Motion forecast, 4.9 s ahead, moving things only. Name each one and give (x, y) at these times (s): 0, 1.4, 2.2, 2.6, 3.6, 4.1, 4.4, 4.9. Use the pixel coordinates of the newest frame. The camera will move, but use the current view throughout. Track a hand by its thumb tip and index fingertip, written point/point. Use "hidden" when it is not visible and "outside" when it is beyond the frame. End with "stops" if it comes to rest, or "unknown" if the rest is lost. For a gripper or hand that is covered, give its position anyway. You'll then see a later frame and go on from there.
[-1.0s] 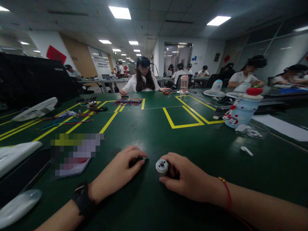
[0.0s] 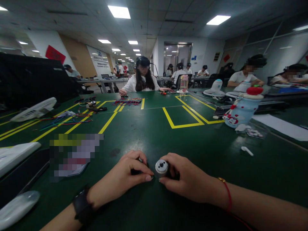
tiny metal pinion gear: (153, 176) (153, 174) (161, 163) (162, 165) (162, 164) (151, 173) stops
left hand: (153, 177)/(155, 177) (152, 174)/(152, 175) (157, 163)/(162, 165) (144, 155)/(145, 159) (159, 164)/(164, 163) (151, 172)/(153, 173) (149, 169)/(153, 167) (135, 168)/(136, 161)

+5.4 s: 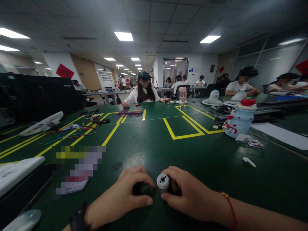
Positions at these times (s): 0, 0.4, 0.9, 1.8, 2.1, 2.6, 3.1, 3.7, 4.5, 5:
tiny metal pinion gear: (152, 189) (162, 178) (164, 179) (162, 179) (162, 179) (162, 177) (153, 190) (152, 194) (160, 175) (163, 178)
left hand: (152, 200)/(154, 188) (160, 176)/(164, 176) (166, 179)/(172, 176) (133, 170)/(136, 170) (139, 179)/(143, 176) (161, 179)/(164, 178) (153, 193)/(157, 192) (139, 171)/(141, 173) (157, 175)/(163, 172) (151, 172)/(156, 164)

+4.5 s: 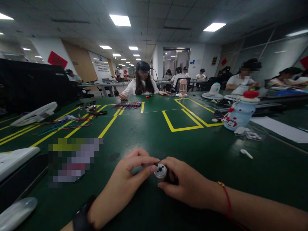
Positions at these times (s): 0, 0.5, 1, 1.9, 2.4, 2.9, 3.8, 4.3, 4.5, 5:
tiny metal pinion gear: (157, 165) (160, 168) (160, 168) (153, 165) (149, 180) (149, 180) (160, 167) stops
left hand: (154, 166)/(160, 162) (148, 162)/(153, 155) (138, 165)/(143, 166) (152, 166)/(156, 164) (148, 178)/(153, 169) (134, 161)/(135, 160) (157, 168)/(164, 166) (135, 151)/(137, 155) (134, 150)/(136, 154) (157, 171)/(162, 165)

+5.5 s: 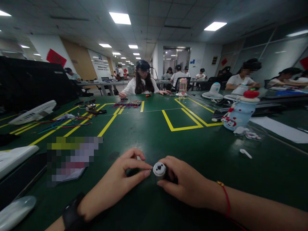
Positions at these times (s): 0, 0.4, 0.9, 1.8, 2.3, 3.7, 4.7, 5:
tiny metal pinion gear: (151, 170) (151, 179) (151, 179) (159, 165) (160, 167) (151, 178) (149, 179) (155, 162)
left hand: (149, 171)/(154, 171) (148, 177)/(154, 172) (137, 166)/(139, 165) (155, 166)/(160, 166) (140, 154)/(141, 159) (149, 180)/(152, 179) (148, 183)/(150, 177) (153, 165)/(158, 163)

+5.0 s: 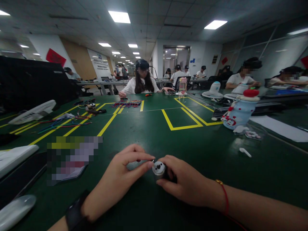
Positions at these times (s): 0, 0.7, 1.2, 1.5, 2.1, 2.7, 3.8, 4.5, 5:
tiny metal pinion gear: (154, 161) (159, 166) (159, 166) (159, 166) (149, 176) (148, 180) (158, 164) (157, 165) (157, 167)
left hand: (151, 164)/(157, 162) (135, 148)/(136, 153) (137, 158)/(141, 147) (152, 169)/(156, 156) (149, 173)/(148, 178) (133, 154)/(133, 157) (156, 166)/(162, 164) (154, 166)/(159, 164) (133, 145)/(136, 146)

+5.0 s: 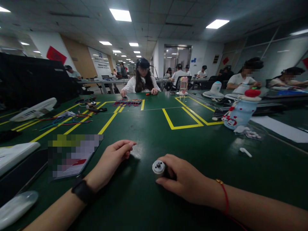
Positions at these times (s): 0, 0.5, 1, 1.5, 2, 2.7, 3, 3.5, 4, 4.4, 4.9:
tiny metal pinion gear: (158, 165) (158, 165) (160, 162) (151, 177) (149, 179) (149, 179) (151, 170) (157, 159) (160, 163) stops
left hand: (135, 143)/(137, 144) (137, 145)/(139, 146) (157, 162)/(161, 162) (152, 178)/(154, 179) (134, 153)/(138, 153) (146, 185)/(148, 173) (150, 171)/(150, 175) (154, 159)/(155, 161) (157, 162)/(158, 165) (140, 152)/(139, 155) (138, 154)/(138, 157)

